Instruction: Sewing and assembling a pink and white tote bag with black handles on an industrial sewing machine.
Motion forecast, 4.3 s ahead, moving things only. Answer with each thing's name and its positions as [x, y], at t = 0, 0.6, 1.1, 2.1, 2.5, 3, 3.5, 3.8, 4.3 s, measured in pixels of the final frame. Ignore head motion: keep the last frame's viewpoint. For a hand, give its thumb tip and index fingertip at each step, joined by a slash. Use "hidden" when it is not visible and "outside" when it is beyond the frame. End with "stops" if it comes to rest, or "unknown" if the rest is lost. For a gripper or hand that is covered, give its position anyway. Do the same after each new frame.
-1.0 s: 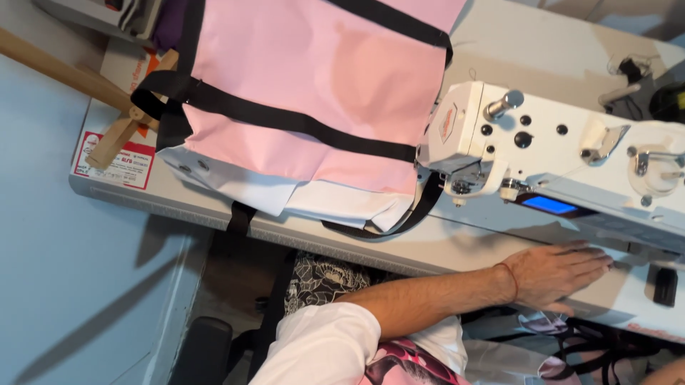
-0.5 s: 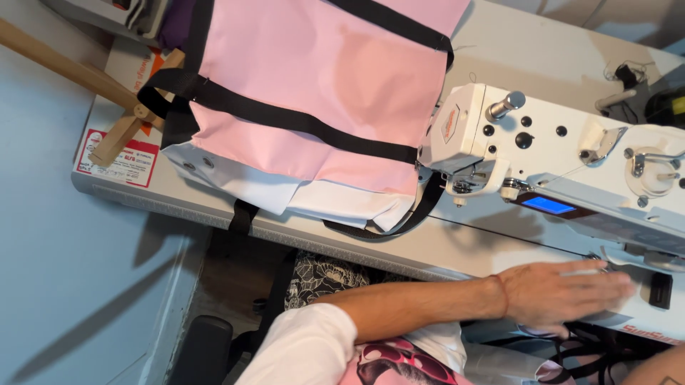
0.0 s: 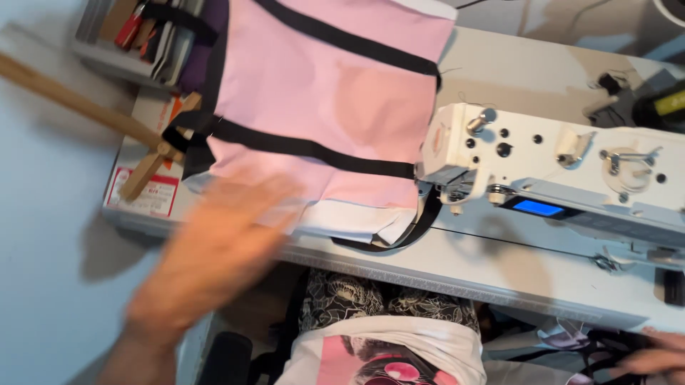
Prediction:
pink and white tote bag: [319, 123] [325, 131] [309, 191] [315, 259] [322, 261] [335, 259] [321, 261] [333, 267] [342, 262]
left hand: [283, 249]/[305, 210] [223, 183]/[208, 175] [276, 277]/[261, 275] [326, 312]/[303, 349] [332, 303]/[313, 334] [288, 247]/[282, 283] [256, 247]/[238, 259] [390, 179]/[397, 168] [404, 204]/[414, 188]

